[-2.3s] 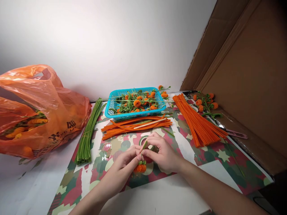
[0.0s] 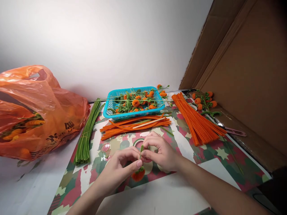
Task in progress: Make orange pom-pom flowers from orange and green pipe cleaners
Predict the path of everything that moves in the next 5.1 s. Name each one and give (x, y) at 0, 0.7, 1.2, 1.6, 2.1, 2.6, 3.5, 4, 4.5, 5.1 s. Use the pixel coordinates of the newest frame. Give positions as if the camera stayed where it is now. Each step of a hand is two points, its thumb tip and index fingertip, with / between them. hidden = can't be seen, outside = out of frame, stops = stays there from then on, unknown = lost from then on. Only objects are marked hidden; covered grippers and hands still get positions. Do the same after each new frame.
orange pom-pom flower with green stem: (139, 173) (135, 171) (134, 173) (128, 181) (125, 185) (127, 178) (129, 192) (120, 195) (116, 178) (112, 162)
green floral tape roll: (140, 145) (140, 146) (140, 146) (140, 147) (139, 147) (139, 147) (140, 147) (140, 147) (139, 146) (138, 153)
left hand: (143, 162)/(143, 168) (141, 155)/(142, 163) (142, 156)/(140, 165) (143, 160)/(142, 171) (141, 161)/(140, 177) (140, 158)/(140, 173) (143, 166)/(139, 175) (139, 162)/(137, 171) (128, 154)/(124, 165) (110, 135)/(114, 140)
right hand: (140, 154)/(145, 159) (140, 151)/(143, 156) (140, 151)/(143, 156) (140, 154)/(142, 158) (142, 157)/(142, 160) (142, 156)/(142, 159) (141, 162)/(143, 164) (141, 158)/(143, 163) (140, 160)/(144, 167) (140, 165)/(129, 154)

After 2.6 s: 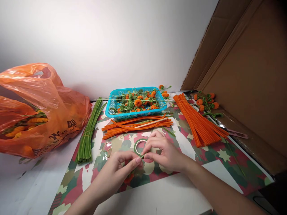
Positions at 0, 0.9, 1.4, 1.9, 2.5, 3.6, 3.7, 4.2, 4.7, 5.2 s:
orange pom-pom flower with green stem: (129, 177) (132, 192) (123, 195) (118, 177) (114, 161) (117, 162) (118, 168) (121, 162) (124, 156) (126, 151)
left hand: (142, 158)/(142, 173) (145, 166)/(141, 175) (141, 162)/(139, 171) (131, 153)/(126, 164) (112, 135)/(116, 139) (106, 138)/(111, 144) (111, 140)/(115, 147) (119, 145)/(119, 152) (128, 151)/(127, 148) (131, 155)/(131, 142)
right hand: (144, 156)/(144, 159) (144, 162)/(145, 164) (144, 158)/(145, 163) (142, 160)/(146, 167) (142, 164)/(131, 154) (133, 187)/(125, 167) (119, 164)/(113, 157) (116, 160)/(116, 160) (117, 165)/(124, 167) (131, 150)/(131, 146)

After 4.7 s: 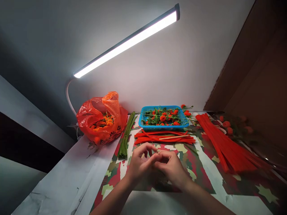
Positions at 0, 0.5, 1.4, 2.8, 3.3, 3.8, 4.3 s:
left hand: (157, 153)/(156, 152) (159, 156)/(159, 146) (157, 156)/(157, 146) (156, 160)/(161, 154) (157, 161)/(161, 150) (156, 159)/(157, 150) (162, 167)/(162, 159)
right hand: (149, 160)/(153, 166) (160, 152)/(159, 150) (159, 153)/(158, 150) (158, 158)/(155, 156) (158, 158)/(156, 158) (159, 155)/(157, 157) (155, 163)/(153, 163)

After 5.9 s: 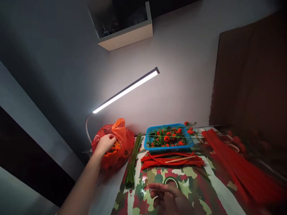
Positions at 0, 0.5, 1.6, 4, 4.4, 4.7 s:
pair of orange pipe cleaners: hidden hidden (160, 137) (161, 141) (164, 144) (164, 145)
right hand: (161, 185)/(150, 187) (161, 171)/(160, 166) (168, 142)/(165, 146) (184, 140)/(179, 141) (165, 146)/(167, 155) (165, 146)/(163, 146)

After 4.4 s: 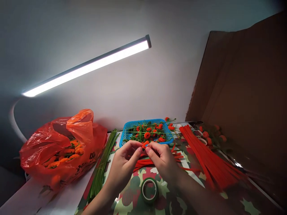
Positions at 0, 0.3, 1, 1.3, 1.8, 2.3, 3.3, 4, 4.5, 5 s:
pair of orange pipe cleaners: (145, 145) (145, 146) (145, 153) (146, 159) (142, 159) (145, 159) (147, 156) (150, 156) stops
left hand: (143, 148)/(143, 149) (144, 150)/(143, 151) (144, 152)/(141, 158) (143, 157)/(141, 164) (140, 160)/(138, 166) (143, 163)/(143, 167) (146, 159)/(145, 164) (148, 161)/(149, 162) (148, 156)/(146, 164) (146, 159)/(148, 162)
right hand: (146, 147)/(148, 158) (147, 147)/(144, 147) (146, 153)/(148, 160) (149, 156)/(149, 165) (143, 163)/(148, 167) (146, 161)/(145, 166) (150, 158)/(152, 162) (152, 157)/(154, 161) (152, 155)/(151, 160) (152, 157)/(152, 162)

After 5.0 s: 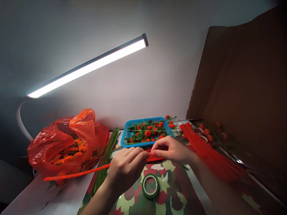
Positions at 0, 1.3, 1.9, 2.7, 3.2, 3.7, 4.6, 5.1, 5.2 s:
pair of orange pipe cleaners: (149, 153) (149, 153) (148, 169) (150, 155) (147, 144) (146, 135) (150, 161) (150, 176) (150, 176)
left hand: (146, 156)/(148, 159) (145, 155)/(147, 156) (151, 169)/(147, 176) (150, 158)/(148, 162) unknown
right hand: (151, 154)/(152, 158) (151, 155)/(155, 162) (151, 169)/(156, 173) (154, 153)/(159, 160) (180, 129)/(175, 126) (190, 127)/(187, 128) (154, 165)/(156, 172) (154, 175)/(154, 183) (154, 175)/(152, 183)

